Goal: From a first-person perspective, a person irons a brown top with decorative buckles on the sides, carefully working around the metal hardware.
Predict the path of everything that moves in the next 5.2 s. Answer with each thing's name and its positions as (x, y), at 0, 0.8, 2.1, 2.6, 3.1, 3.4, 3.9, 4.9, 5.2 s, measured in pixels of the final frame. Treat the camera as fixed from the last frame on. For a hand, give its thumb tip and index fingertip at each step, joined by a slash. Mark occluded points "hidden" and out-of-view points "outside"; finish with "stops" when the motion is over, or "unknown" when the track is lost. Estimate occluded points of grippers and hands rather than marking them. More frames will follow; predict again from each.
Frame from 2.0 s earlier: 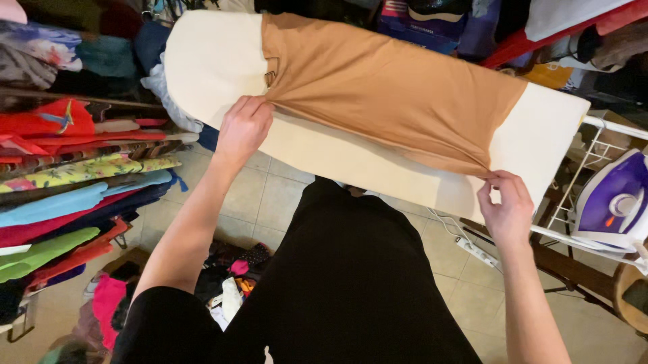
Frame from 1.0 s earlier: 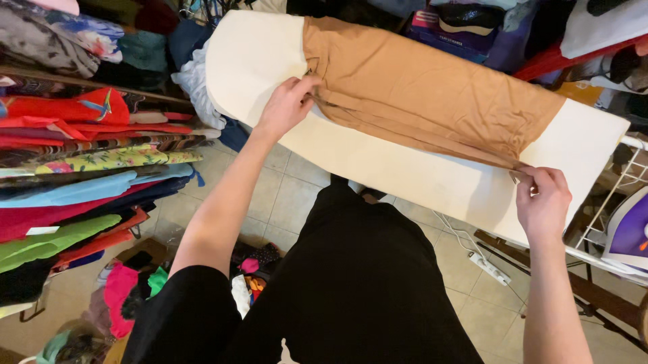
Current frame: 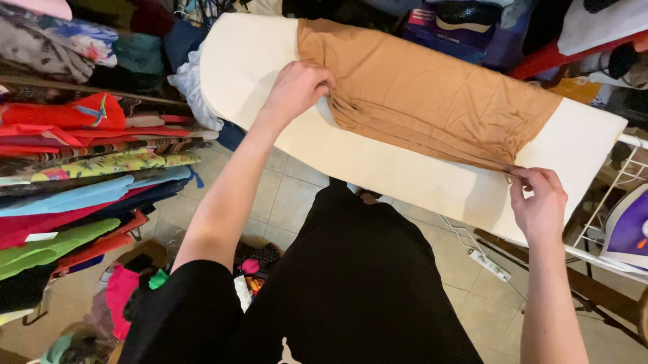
brown top with buckles: (425, 97) (419, 98) hidden (456, 99) (412, 127) (416, 122) (412, 120) stops

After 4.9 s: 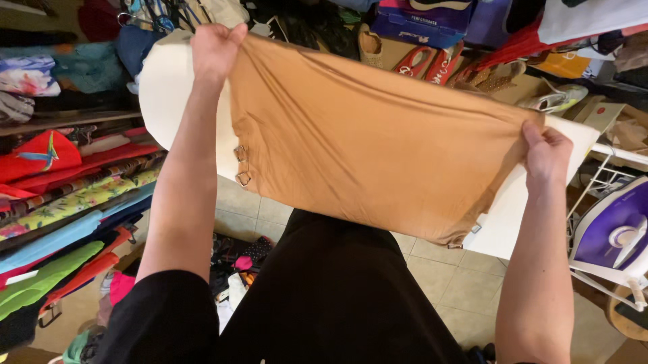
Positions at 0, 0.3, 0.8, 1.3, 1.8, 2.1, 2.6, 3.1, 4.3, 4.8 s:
left hand: (248, 32)/(243, 54) (251, 40)/(245, 59) (262, 32)/(257, 27) (261, 35)/(257, 45) (262, 151)/(231, 157) (269, 181)/(247, 181) (260, 202)/(233, 191) (264, 204)/(264, 196) (243, 189)/(250, 186) (270, 201)/(271, 194)
right hand: (529, 128)/(525, 137) (510, 146)/(508, 151) (542, 108)/(545, 119) (531, 127)/(530, 136) (468, 199)/(471, 201) (444, 212)/(470, 215) (437, 245)/(468, 245) (414, 247)/(420, 239) (446, 240)/(444, 233) (427, 243)/(430, 236)

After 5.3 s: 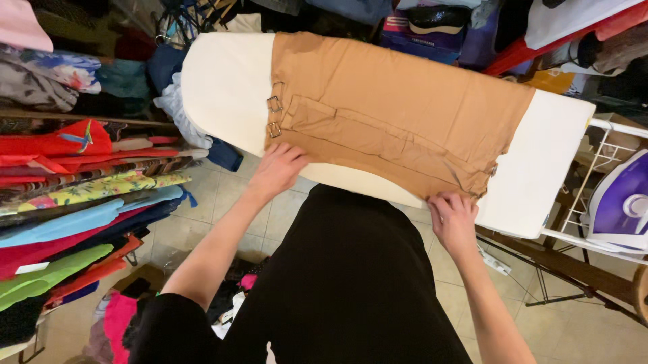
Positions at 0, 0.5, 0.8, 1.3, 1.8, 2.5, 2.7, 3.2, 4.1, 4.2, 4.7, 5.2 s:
left hand: (309, 172)/(310, 167) (333, 178)/(335, 180) (319, 141)/(314, 124) (298, 131)/(291, 113) (268, 165)/(270, 159) (264, 150)/(260, 159) (265, 153)/(260, 164) (267, 91)/(269, 90) (262, 99)/(265, 103) (263, 99)/(262, 104) (267, 136)/(263, 140) (272, 137)/(269, 139)
right hand: (431, 211)/(431, 207) (400, 197)/(398, 192) (455, 183)/(458, 177) (471, 190)/(478, 191) (454, 227)/(455, 225) (471, 213)/(474, 226) (471, 211)/(475, 226) (500, 160)/(500, 168) (494, 183)/(494, 187) (498, 181)/(503, 183) (472, 200)/(476, 208) (482, 204)/(473, 205)

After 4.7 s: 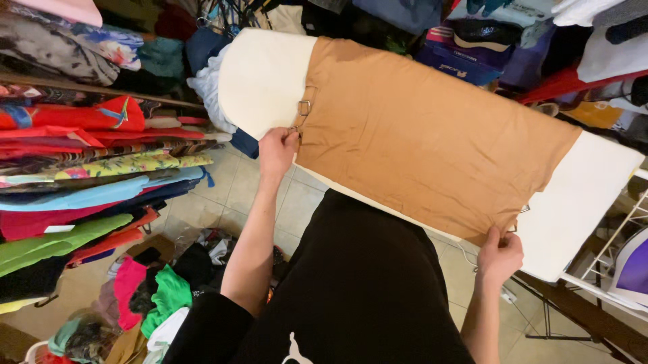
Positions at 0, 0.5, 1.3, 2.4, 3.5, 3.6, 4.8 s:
brown top with buckles: (425, 136) (426, 138) (425, 138) (419, 149) (409, 146) (408, 146) (413, 142)
purple and white iron: (634, 271) (634, 271) (634, 271) (634, 271) outside outside (453, 217)
left hand: (297, 138)/(293, 141) (303, 140)/(299, 141) (308, 148)/(291, 148) (296, 150)/(288, 155) (293, 151)/(284, 161) stops
right hand: (496, 233)/(499, 241) (506, 239)/(496, 238) (498, 238)/(500, 244) (512, 246)/(516, 253) outside outside (458, 217)/(475, 196)

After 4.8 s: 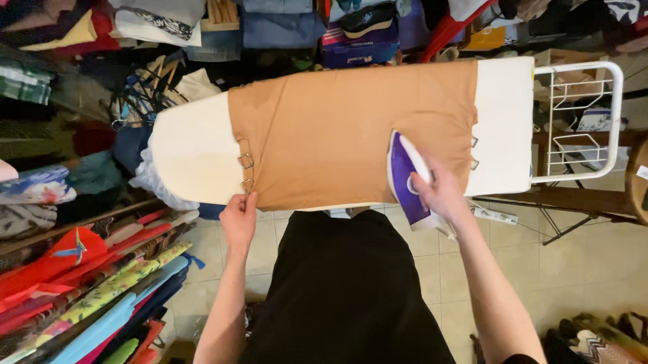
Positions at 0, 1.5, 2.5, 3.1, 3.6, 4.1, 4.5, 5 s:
brown top with buckles: (352, 136) (349, 129) (349, 127) (348, 129) (343, 130) (340, 128) (345, 126) (347, 126)
purple and white iron: (413, 182) (401, 155) (382, 189) (412, 184) (387, 138) (375, 149) (381, 154) (391, 168)
right hand: (419, 179)/(423, 155) (396, 156)/(397, 130) (374, 207)/(346, 195) (402, 190)/(389, 162) (370, 130)/(368, 114) (354, 158)/(345, 136) (362, 164)/(353, 140) (377, 172)/(371, 149)

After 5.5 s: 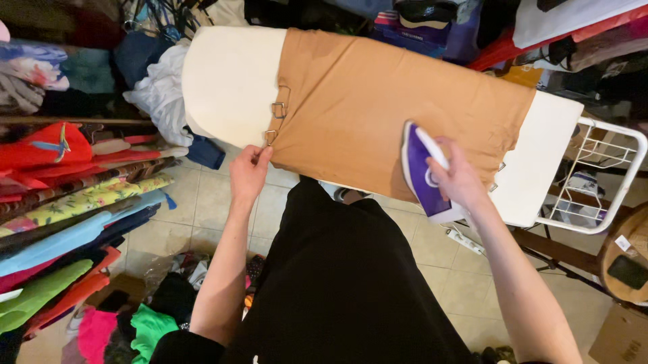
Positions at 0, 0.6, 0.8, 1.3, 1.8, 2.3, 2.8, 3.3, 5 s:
purple and white iron: (429, 174) (432, 192) (454, 200) (567, 276) (626, 225) (619, 195) (584, 188) (577, 188) (593, 190)
left hand: (270, 154)/(267, 162) (269, 153)/(266, 162) (270, 155)/(265, 164) (265, 169)/(267, 192) (315, 225)/(311, 224) (352, 246)/(350, 249) (358, 235)/(356, 239) (367, 242)/(362, 246) unknown
right hand: (434, 164)/(439, 146) (434, 187)/(439, 167) (463, 199)/(471, 183) (588, 270)/(591, 272) outside outside (620, 274)/(616, 278) (623, 275)/(631, 283) (495, 275)/(487, 272)

